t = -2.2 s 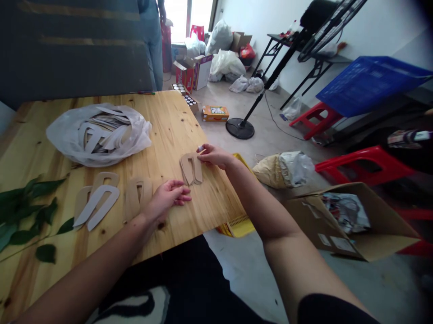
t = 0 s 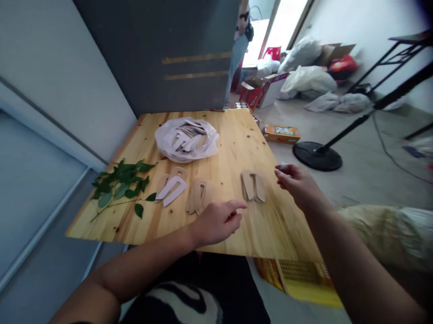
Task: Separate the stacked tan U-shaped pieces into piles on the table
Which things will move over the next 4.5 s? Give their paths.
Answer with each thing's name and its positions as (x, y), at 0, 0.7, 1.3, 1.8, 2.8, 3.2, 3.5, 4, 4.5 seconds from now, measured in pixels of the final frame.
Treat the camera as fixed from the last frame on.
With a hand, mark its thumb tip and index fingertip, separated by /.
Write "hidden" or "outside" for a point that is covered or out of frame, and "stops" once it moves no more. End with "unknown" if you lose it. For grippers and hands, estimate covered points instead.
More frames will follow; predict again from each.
tan U-shaped piece: (172, 188) (169, 185) (151, 180) (168, 204) (178, 221) (185, 206) (190, 206) (194, 206) (193, 211)
stack of tan U-shaped pieces: (172, 180) (172, 180) (172, 180) (172, 180) (172, 180) (168, 184) (169, 183) (165, 193) (160, 196)
left hand: (238, 213)/(246, 206) (162, 189)/(164, 192) (152, 187)/(154, 187) (153, 198)/(159, 199) (158, 198)/(163, 199) (170, 173)/(165, 173) (173, 171)/(169, 171) (165, 188)/(159, 185) (165, 189)/(162, 186)
right hand: (270, 170)/(275, 169) (206, 200)/(208, 199) (188, 196)/(191, 196) (174, 196)/(179, 188) (185, 212)/(188, 203) (192, 199)/(195, 191) (200, 198)/(201, 190) (204, 200)/(205, 191) (206, 204)/(204, 193)

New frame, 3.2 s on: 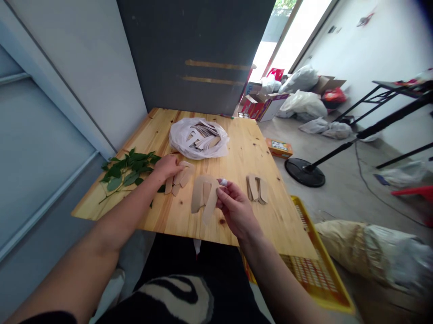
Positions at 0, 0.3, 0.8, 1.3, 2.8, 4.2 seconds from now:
tan U-shaped piece: (205, 195) (210, 196) (214, 196) (217, 200) (190, 208) (218, 210)
stack of tan U-shaped pieces: (178, 177) (180, 176) (176, 185) (176, 185) (177, 211) (158, 212)
left hand: (183, 166)/(178, 166) (186, 165)/(182, 164) (178, 179)/(172, 176) (184, 179)/(179, 176) (181, 202)/(182, 198) (165, 209)/(163, 201)
right hand: (217, 188)/(216, 183) (224, 189)/(221, 183) (227, 190)/(224, 184) (233, 193)/(227, 185) (198, 195)/(202, 196) (224, 201)/(225, 206)

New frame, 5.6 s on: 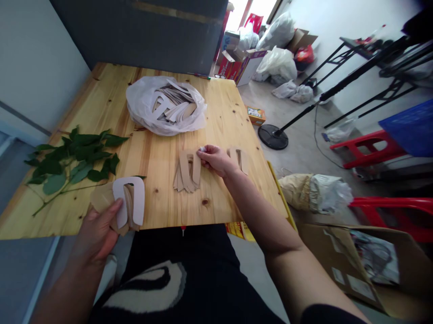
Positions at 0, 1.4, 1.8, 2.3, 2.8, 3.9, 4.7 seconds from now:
stack of tan U-shaped pieces: (118, 203) (118, 204) (158, 195) (168, 193) (166, 178) (161, 179) (162, 192)
tan U-shaped piece: (129, 198) (129, 199) (162, 199) (173, 196) (168, 182) (165, 183) (166, 194)
left hand: (125, 198)/(119, 189) (127, 199)/(121, 188) (162, 194)/(168, 177) (172, 193)/(178, 180) (167, 181)/(174, 171) (162, 177)/(172, 171) (163, 190)/(176, 186)
right hand: (194, 152)/(201, 154) (203, 161)/(205, 162) (203, 177)/(203, 176) (199, 192)/(196, 184) (208, 175)/(207, 163) (201, 185)/(207, 164) (192, 202)/(203, 172)

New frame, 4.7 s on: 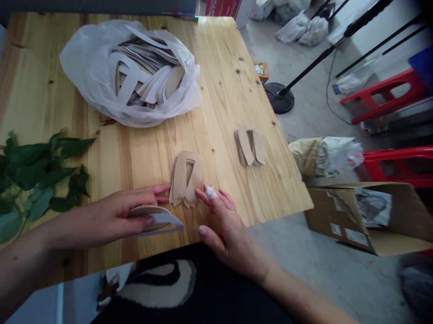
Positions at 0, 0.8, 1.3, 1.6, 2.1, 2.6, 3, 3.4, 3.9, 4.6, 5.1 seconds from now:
stack of tan U-shaped pieces: (154, 220) (159, 220) (140, 215) (174, 247) (204, 271) (198, 281) (191, 287) (187, 285) (190, 285) (189, 278) (182, 279)
tan U-shaped piece: (161, 222) (166, 223) (156, 211) (188, 241) (217, 251) (213, 271) (205, 276) (203, 275) (207, 277) (205, 270) (198, 272)
left hand: (155, 219)/(173, 202) (158, 226)/(171, 214) (145, 210)/(148, 199) (177, 236)/(180, 216) (213, 273)/(207, 236) (213, 277)/(203, 245) (205, 282)/(199, 255) (201, 277)/(195, 249) (208, 281)/(199, 252) (204, 271)/(196, 243) (186, 269)/(185, 243)
right hand: (199, 227)/(208, 184) (201, 210)/(206, 177) (210, 209)/(208, 187) (203, 239)/(203, 227) (219, 265)/(219, 259) (219, 278)/(214, 269) (211, 279)/(208, 271) (208, 282)/(204, 268) (213, 280)/(207, 263) (210, 278)/(208, 265) (209, 271)/(209, 261)

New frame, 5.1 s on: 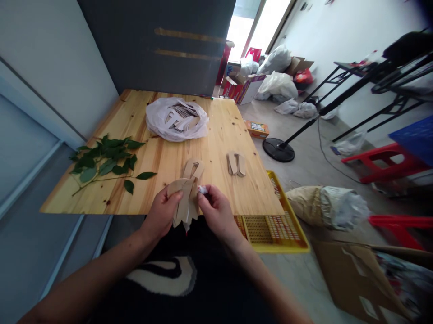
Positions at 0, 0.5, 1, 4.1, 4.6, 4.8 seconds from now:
stack of tan U-shaped pieces: (181, 200) (179, 202) (168, 195) (160, 189) (157, 193) (158, 199)
tan U-shaped piece: (190, 199) (191, 199) (217, 194) (240, 161) (236, 162) (236, 162)
tan U-shaped piece: hidden hidden (180, 194) (169, 190) (166, 193) (170, 196)
left hand: (185, 190)/(186, 188) (187, 195)/(186, 192) (174, 188)/(169, 184) (163, 184)/(157, 181) (161, 187)/(159, 184) (164, 190)/(164, 187)
right hand: (196, 192)/(197, 197) (198, 187)/(199, 193) (224, 185)/(227, 190) (243, 153)/(248, 155) (197, 173)/(197, 174) (179, 180)/(182, 182)

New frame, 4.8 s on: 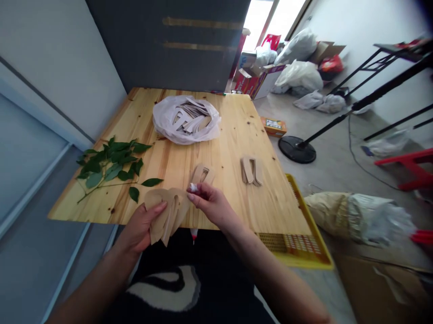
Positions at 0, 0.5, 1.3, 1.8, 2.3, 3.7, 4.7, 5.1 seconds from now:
stack of tan U-shaped pieces: (163, 212) (166, 209) (174, 197) (168, 200) (179, 211) (194, 224) stops
tan U-shaped piece: (176, 211) (187, 201) (202, 178) (202, 180) (199, 178) stops
left hand: (170, 203)/(170, 198) (175, 199)/(175, 196) (181, 187)/(179, 187) (173, 190)/(173, 188) (180, 197)/(184, 195) (190, 204)/(197, 201) (186, 206)/(195, 202) (187, 208)/(194, 201)
right hand: (187, 194)/(190, 194) (198, 184)/(203, 188) (208, 165)/(214, 168) (210, 166)/(214, 168) (186, 192)/(180, 186) (203, 197)/(208, 201) stops

